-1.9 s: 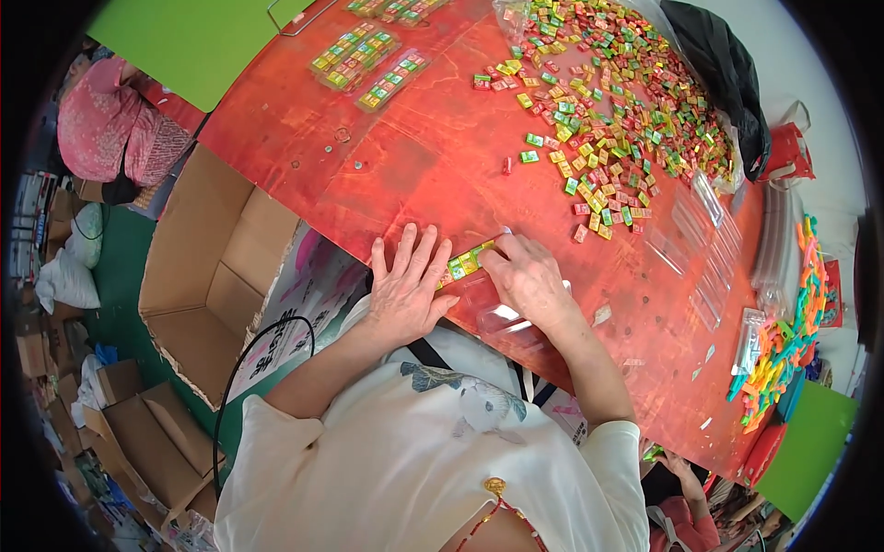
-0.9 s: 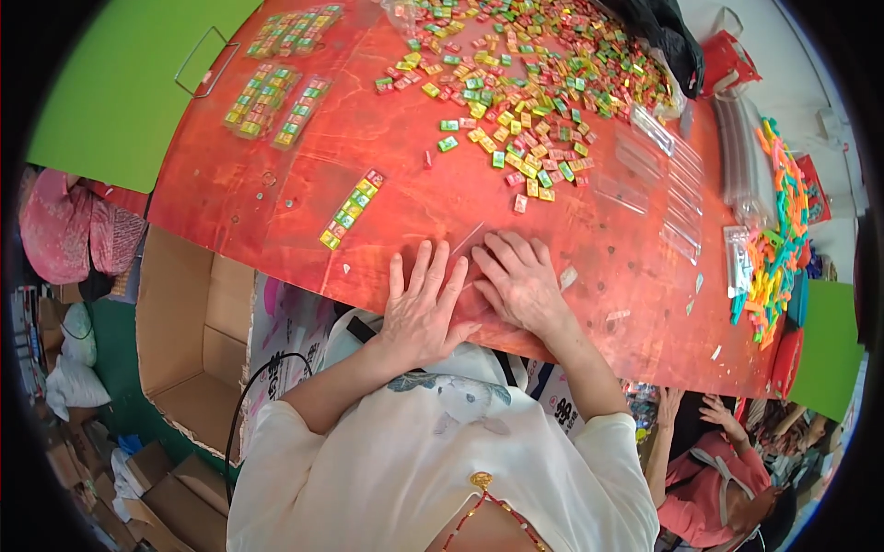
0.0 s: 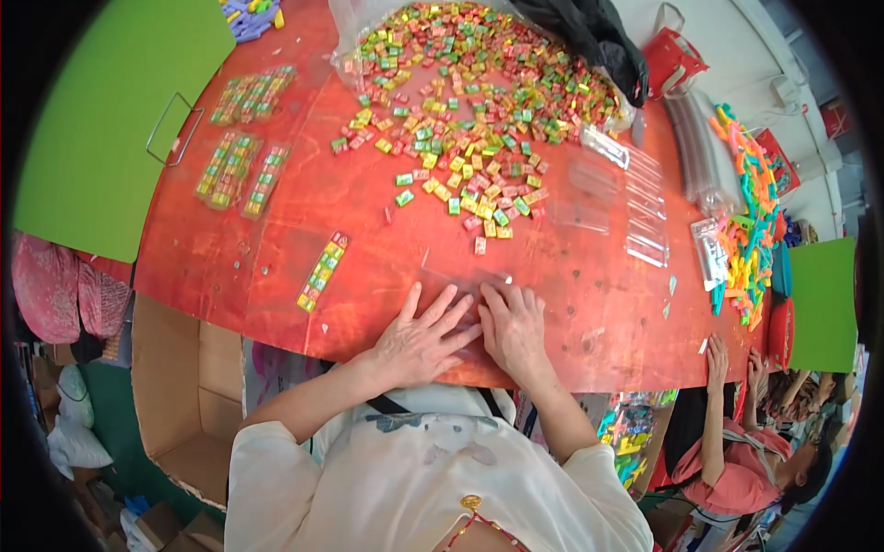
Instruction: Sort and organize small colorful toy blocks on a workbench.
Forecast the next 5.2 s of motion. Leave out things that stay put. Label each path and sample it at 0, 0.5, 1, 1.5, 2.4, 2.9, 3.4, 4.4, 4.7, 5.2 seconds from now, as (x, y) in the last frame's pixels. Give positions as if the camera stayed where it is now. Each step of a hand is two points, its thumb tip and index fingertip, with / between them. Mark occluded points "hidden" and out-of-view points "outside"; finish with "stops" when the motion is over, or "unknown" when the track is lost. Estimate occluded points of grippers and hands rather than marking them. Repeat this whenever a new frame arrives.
row of small colorful blocks: hidden (479, 215) (464, 238) (451, 233) (461, 243) (460, 240) (463, 240) (468, 239) (464, 240) (458, 239)
left hand: (456, 362)/(477, 327) (452, 228)/(469, 200) (431, 257)/(435, 236) (438, 243)/(433, 228) (452, 258)/(453, 236) (448, 251)/(449, 232) (451, 250)/(454, 229) (454, 250)/(456, 228) (432, 258)/(438, 216) (430, 251)/(435, 224)
right hand: (484, 310)/(486, 287) (492, 235)/(494, 215) (481, 279)/(485, 272) (458, 244)/(468, 237) (477, 240)/(474, 226) (482, 250)/(477, 239) (494, 250)/(497, 238) (504, 253)/(512, 241) (497, 255)/(495, 234) (484, 251)/(477, 226)

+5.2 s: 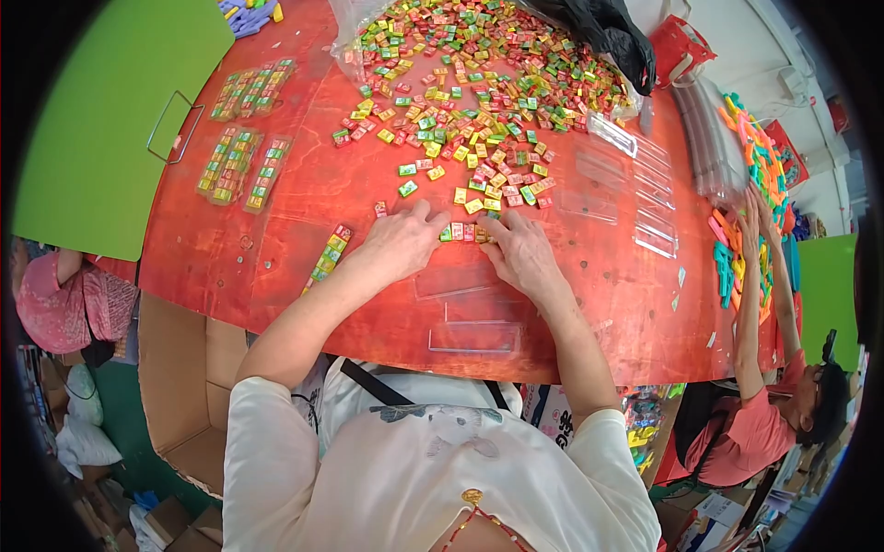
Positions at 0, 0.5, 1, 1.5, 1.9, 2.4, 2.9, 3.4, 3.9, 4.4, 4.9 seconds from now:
clear tray filled with colorful blocks: (329, 257) (329, 257) (329, 257) (329, 257) (329, 257) (329, 257) (329, 257) (334, 249) (308, 189) (270, 160) (263, 170)
clear plastic tray: (459, 280) (459, 280) (464, 277) (461, 269) (468, 266) (472, 266) (457, 243) (341, 239) (315, 180) (274, 150) (265, 167)
row of small colorful blocks: (463, 232) (459, 246) (461, 277) (459, 269) (468, 265) (472, 266) (458, 242) (344, 237) (320, 179) (278, 150) hidden
small green block: (496, 217) (496, 217) (496, 217) (493, 215) (494, 248) (443, 244) (389, 240) (336, 238) (313, 171) hidden hidden
left hand: (434, 244)/(439, 217) (436, 257)/(434, 243) (449, 305)/(451, 253) (450, 306)/(448, 251) (468, 289)/(478, 261) (469, 281)/(473, 248) (448, 271)/(462, 241) (350, 277)/(347, 236) (317, 219)/(325, 179) (287, 172)/(277, 151) (441, 368)/(455, 304)
right hand: (489, 244)/(482, 219) (479, 256)/(480, 241) (496, 281)/(496, 268) (496, 223)/(504, 214) (503, 247)/(507, 247) (491, 254)/(500, 254) (479, 245)/(484, 224) (487, 248)/(486, 230) (485, 244)/(484, 230) (485, 250)/(484, 237) (479, 355)/(485, 297)

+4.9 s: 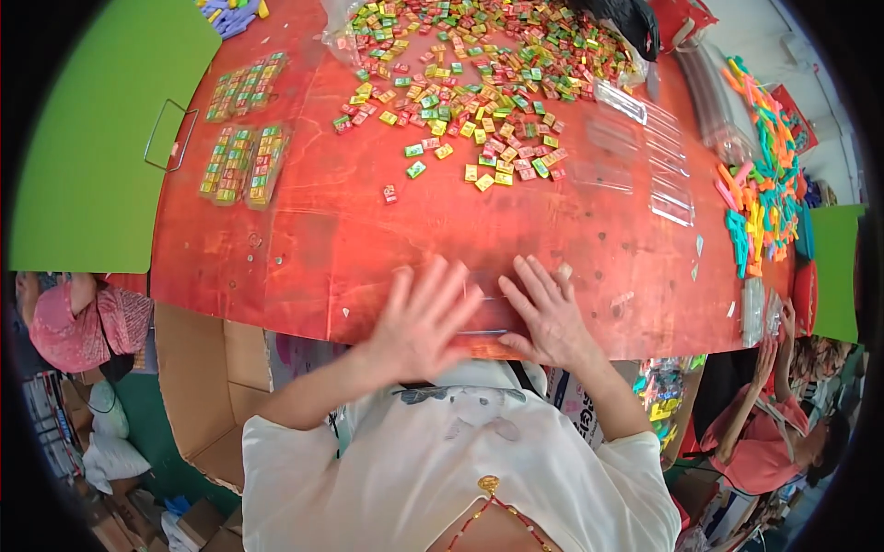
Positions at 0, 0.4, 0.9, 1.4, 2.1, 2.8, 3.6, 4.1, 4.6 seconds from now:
clear plastic tray: (483, 316) (483, 264) (489, 263) (485, 262) (487, 249) stops
clear plastic tray: (483, 320) (483, 268) (489, 267) (484, 280) (491, 279) stops
row of small colorful blocks: hidden hidden hidden hidden (431, 195) (456, 200) stops
left hand: (464, 354)/(475, 288) (471, 277)/(469, 216) (451, 218)/(458, 178) (453, 281)/(464, 256) (418, 215)/(411, 200) (449, 220)/(442, 196) (448, 218)/(430, 190) (442, 210)/(423, 177) (430, 219)/(427, 195)
right hand: (501, 338)/(505, 279) (494, 273)/(501, 226) (521, 216)/(517, 199) (512, 272)/(510, 255) (446, 197)/(450, 190) (471, 201)/(467, 192) (509, 205)/(514, 187) (510, 205)/(505, 184) (518, 204)/(518, 181)

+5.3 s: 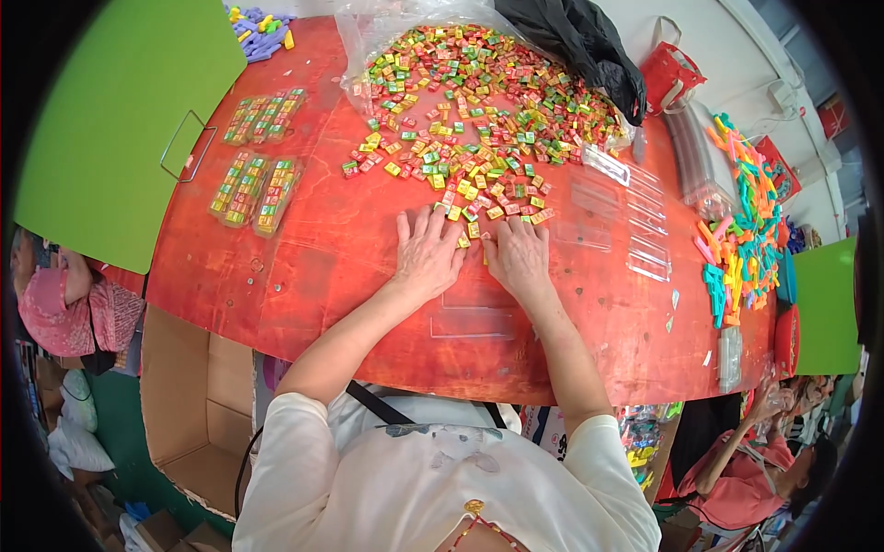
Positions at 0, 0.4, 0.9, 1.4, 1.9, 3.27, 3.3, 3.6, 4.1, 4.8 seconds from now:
clear plastic tray: (477, 291) (477, 291) (477, 291) (477, 291) (477, 291) (484, 294) (482, 294) (479, 288) (490, 286) (452, 272)
row of small colorful blocks: (463, 240) (459, 247) (462, 245) (463, 242) (448, 249) (481, 293) (479, 293) (478, 286) (487, 285) (453, 273)
left hand: (460, 253)/(456, 227) (458, 262)/(453, 239) (462, 257)/(459, 235) (460, 255)/(457, 234) (421, 276)/(419, 236) (467, 329)/(471, 274) (465, 328)/(468, 272) (459, 320)/(465, 271) (476, 312)/(490, 287) (443, 295)/(460, 265)
right hand: (488, 238)/(500, 235) (471, 240)/(477, 239) (490, 223)/(483, 205) (472, 241)/(479, 234) (480, 255)/(473, 221) (507, 305)/(506, 294) (503, 306)/(502, 294) (535, 244)/(544, 237) (510, 295)/(509, 275) (477, 289)/(470, 271)

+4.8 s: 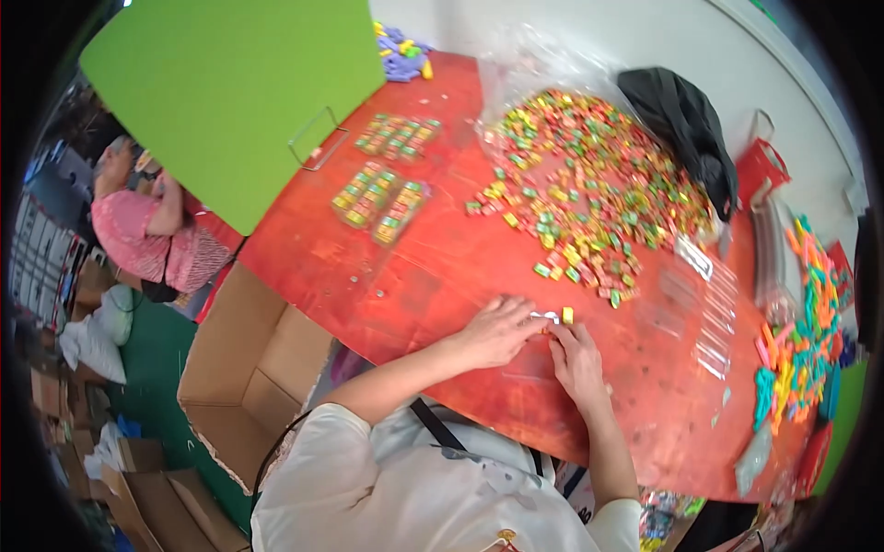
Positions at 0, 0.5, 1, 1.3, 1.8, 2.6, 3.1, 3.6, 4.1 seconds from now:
clear tray filled with colorful blocks: (399, 211) (399, 211) (399, 211) (400, 197) (381, 188) (370, 176) (362, 181) stops
clear plastic tray: (402, 210) (402, 210) (402, 210) (406, 195) (387, 188) (375, 174) (366, 181) stops
clear plastic tray: (540, 320) (427, 222) (424, 238) (423, 247) stops
wide stack of filled block trays: (365, 195) (365, 195) (365, 195) (360, 189) (349, 181) (341, 170) stops
narrow stack of filled block trays: (395, 214) (395, 214) (395, 214) (394, 200) (376, 191) (364, 177) (357, 181) stops
row of small colorful blocks: (540, 322) (493, 291) (448, 262) (422, 246) stops
left hand: (522, 341)/(544, 317) (431, 236)/(435, 212) (437, 257)/(436, 229) (415, 226)/(407, 186) (396, 215)/(380, 176) (385, 196)/(362, 163) (450, 214)/(448, 177) (525, 305)/(542, 279) (487, 315)/(506, 296)
right hand: (554, 343)/(553, 325) (561, 333)/(557, 320) (558, 334)/(556, 324) (559, 336)/(557, 326) (561, 337)/(558, 326) (562, 340)/(559, 330) (570, 320)/(571, 307) (560, 313)/(562, 291) (549, 341)/(550, 321)

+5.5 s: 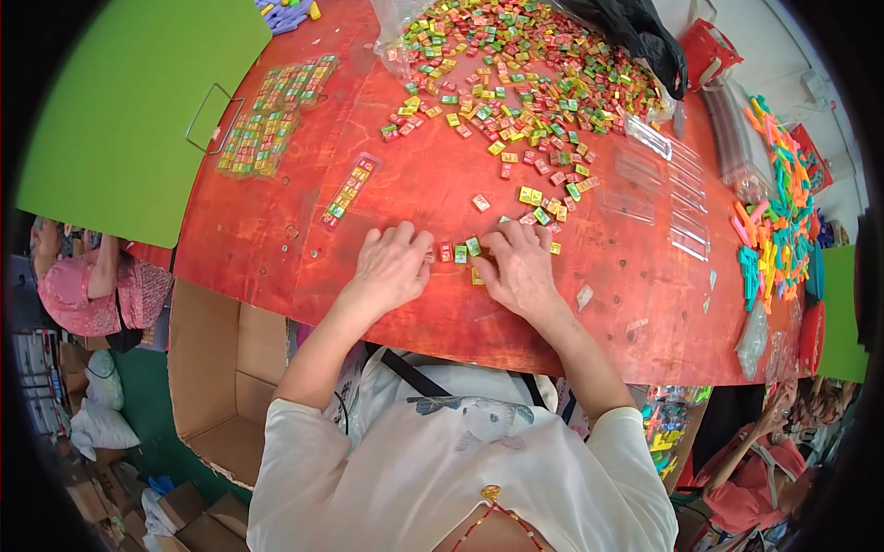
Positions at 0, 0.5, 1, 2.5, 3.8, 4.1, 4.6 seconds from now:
row of small colorful blocks: (460, 253) (479, 251) (480, 245) (492, 235) (458, 244) (454, 246) (518, 279)
left hand: (423, 265)/(422, 246) (474, 263)/(471, 235) (477, 264)/(474, 238) (468, 244)/(467, 222) (441, 268)/(432, 240) (437, 265)/(432, 242) (502, 296)/(498, 279)
right hand: (478, 261)/(487, 244) (499, 260)/(505, 242) (510, 226)/(509, 203) (530, 226)/(532, 220) (485, 246)/(478, 224) (474, 249)/(468, 232) (540, 281)/(536, 266)

